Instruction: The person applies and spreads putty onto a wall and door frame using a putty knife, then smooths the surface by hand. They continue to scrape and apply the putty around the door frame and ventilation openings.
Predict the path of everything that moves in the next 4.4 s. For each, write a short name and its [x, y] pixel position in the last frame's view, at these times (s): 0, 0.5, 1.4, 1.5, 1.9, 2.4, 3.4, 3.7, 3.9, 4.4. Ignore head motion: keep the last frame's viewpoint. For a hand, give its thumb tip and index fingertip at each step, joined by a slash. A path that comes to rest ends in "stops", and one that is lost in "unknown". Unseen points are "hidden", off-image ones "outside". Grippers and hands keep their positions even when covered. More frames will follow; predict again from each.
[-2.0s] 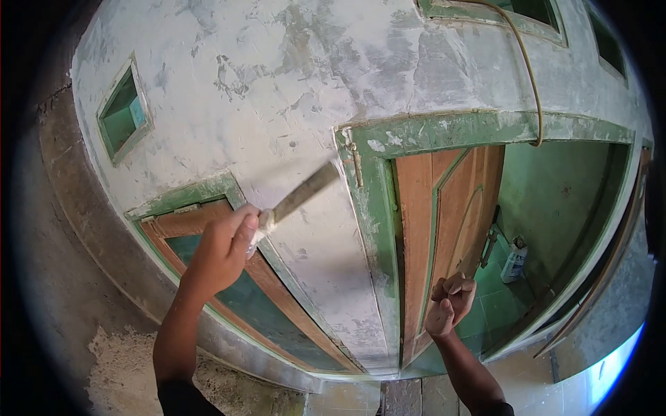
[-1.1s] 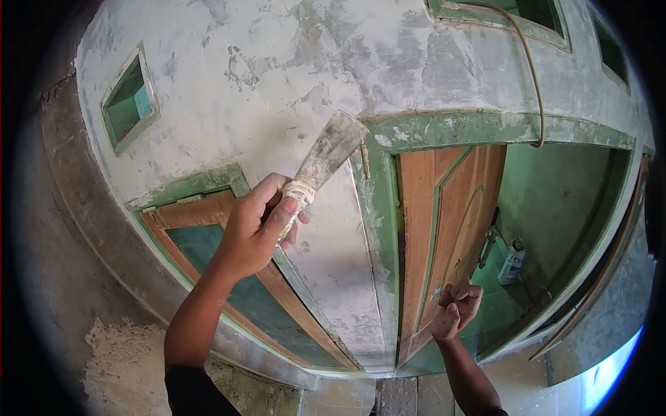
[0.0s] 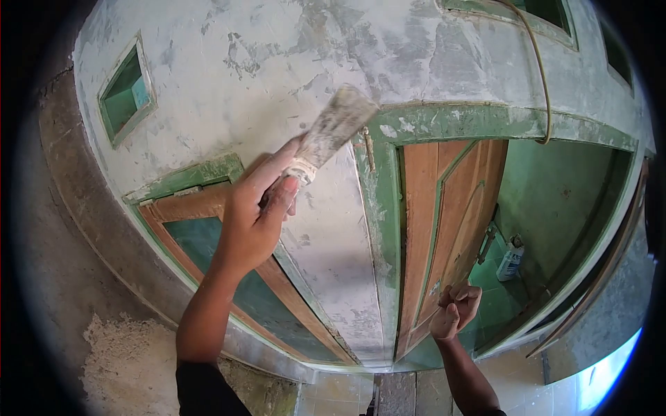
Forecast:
putty knife: [312, 154] [315, 111] [323, 135] [323, 148] [315, 159] [319, 179] [299, 260] [315, 321] [316, 337] [253, 307]
left hand: [291, 177]/[295, 144] [268, 98]/[312, 87] [268, 135]/[328, 119] [265, 140]/[322, 121] [276, 172]/[299, 138] [288, 201]/[320, 175] [282, 259]/[284, 276] [302, 322]/[321, 333] [318, 350]/[323, 334] [261, 327]/[259, 314]
right hand: [454, 306]/[460, 298] [456, 315]/[461, 309] [460, 321]/[464, 317] [459, 321]/[464, 317] [461, 325]/[464, 317] [453, 326]/[458, 319] [452, 333]/[456, 324] [447, 273]/[445, 265] [420, 237]/[428, 211] [393, 222]/[405, 179]

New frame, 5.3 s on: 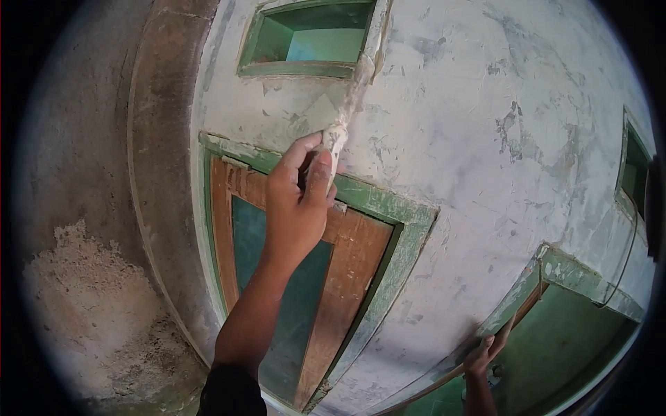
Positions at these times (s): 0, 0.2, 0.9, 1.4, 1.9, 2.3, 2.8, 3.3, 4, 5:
putty knife: [340, 123] [339, 132] [287, 122] [266, 158] [313, 216] [322, 197] [323, 209] [323, 339] [444, 415] [595, 262]
left hand: [327, 151]/[334, 138] [327, 169]/[330, 154] [274, 155]/[274, 131] [269, 185]/[257, 169] [288, 231]/[316, 239] [302, 218]/[327, 227] [306, 220]/[330, 233] [314, 353]/[330, 357] outside [422, 411]/[426, 404]
right hand: [492, 337]/[513, 309] [493, 337]/[513, 310] [496, 333]/[514, 313] [498, 331]/[514, 310] [500, 329]/[516, 310] [501, 330]/[515, 312] [501, 329]/[515, 310] [486, 330]/[510, 309] outside [576, 308]/[599, 277]

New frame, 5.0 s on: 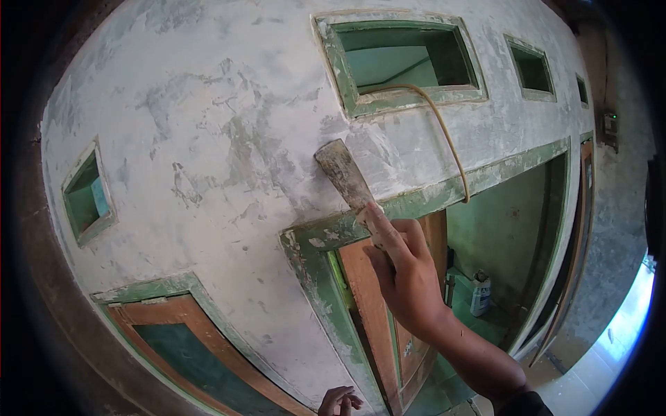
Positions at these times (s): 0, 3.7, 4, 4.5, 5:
putty knife: [360, 200] hidden [491, 169] [514, 199] [514, 195]

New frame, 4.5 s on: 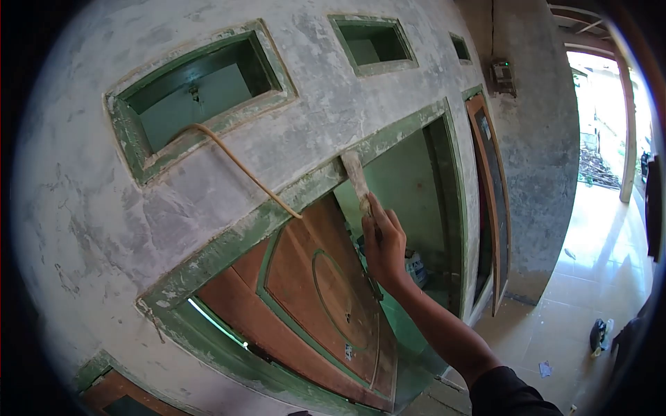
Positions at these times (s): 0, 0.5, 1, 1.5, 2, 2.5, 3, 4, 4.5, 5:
putty knife: [362, 193] [363, 188] [355, 185] [387, 173] [395, 190] [389, 173] [388, 183] [342, 229] [353, 210] [328, 243]
left hand: outside/[307, 413] [310, 408]/[312, 405] [314, 410]/[314, 405] outside/[307, 414] outside/[313, 415] [320, 415]/[320, 410] outside/[322, 414] outside outside outside
right hand: [369, 222]/[372, 196] [371, 213]/[375, 189] [369, 208]/[373, 182] [377, 199]/[387, 175] [398, 214]/[401, 193] [389, 202]/[391, 180] [393, 204]/[393, 195] [356, 257]/[354, 241] [354, 254]/[347, 238] [343, 270]/[331, 245]

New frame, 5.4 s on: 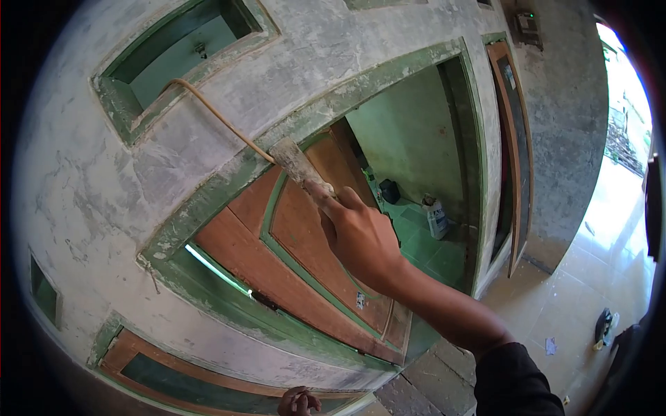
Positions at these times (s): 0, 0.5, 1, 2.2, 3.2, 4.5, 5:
putty knife: [313, 183] [379, 192] [327, 376] [178, 314] [194, 292] [255, 335] [211, 327]
left hand: [303, 393]/[303, 387] [323, 396]/[325, 389] [338, 388]/[345, 380] [178, 327]/[194, 313] [217, 297]/[216, 281] [267, 345]/[269, 340] [207, 347]/[226, 325]
right hand: [330, 218]/[317, 187] [375, 224]/[377, 211] [340, 389]/[336, 376] [305, 367]/[303, 359] [195, 310]/[191, 287] [256, 349]/[258, 339] [213, 343]/[209, 321]

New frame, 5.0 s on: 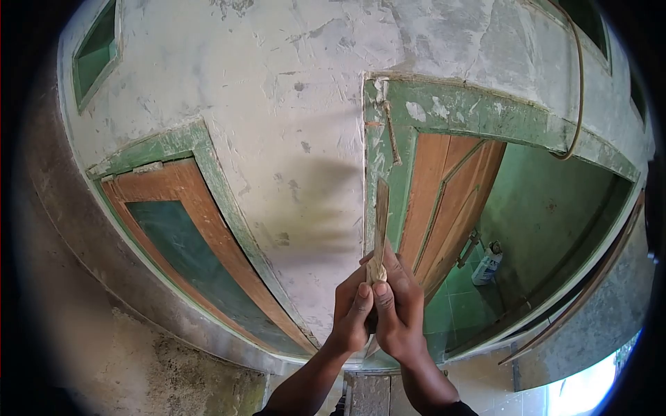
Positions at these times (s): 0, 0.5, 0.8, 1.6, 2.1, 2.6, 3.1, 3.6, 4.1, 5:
putty knife: [378, 255] [364, 231] [368, 252] [360, 348] [253, 301] [190, 213] [209, 194] [220, 194] [221, 190] [218, 198]
left hand: [359, 284]/[387, 261] [351, 262]/[378, 259] [358, 279]/[376, 269] [358, 366]/[370, 356] [257, 329]/[268, 301] [188, 245]/[189, 211] [206, 230]/[204, 191] [220, 226]/[213, 193] [230, 225]/[208, 194] [230, 223]/[206, 196]
right hand: [374, 283]/[376, 244] [364, 257]/[373, 207] [368, 274]/[373, 230] [363, 362]/[358, 346] [378, 328]/[378, 304] [392, 242]/[439, 200] [399, 240]/[440, 201] [398, 237]/[435, 199] [396, 237]/[433, 201] [395, 238]/[426, 201]

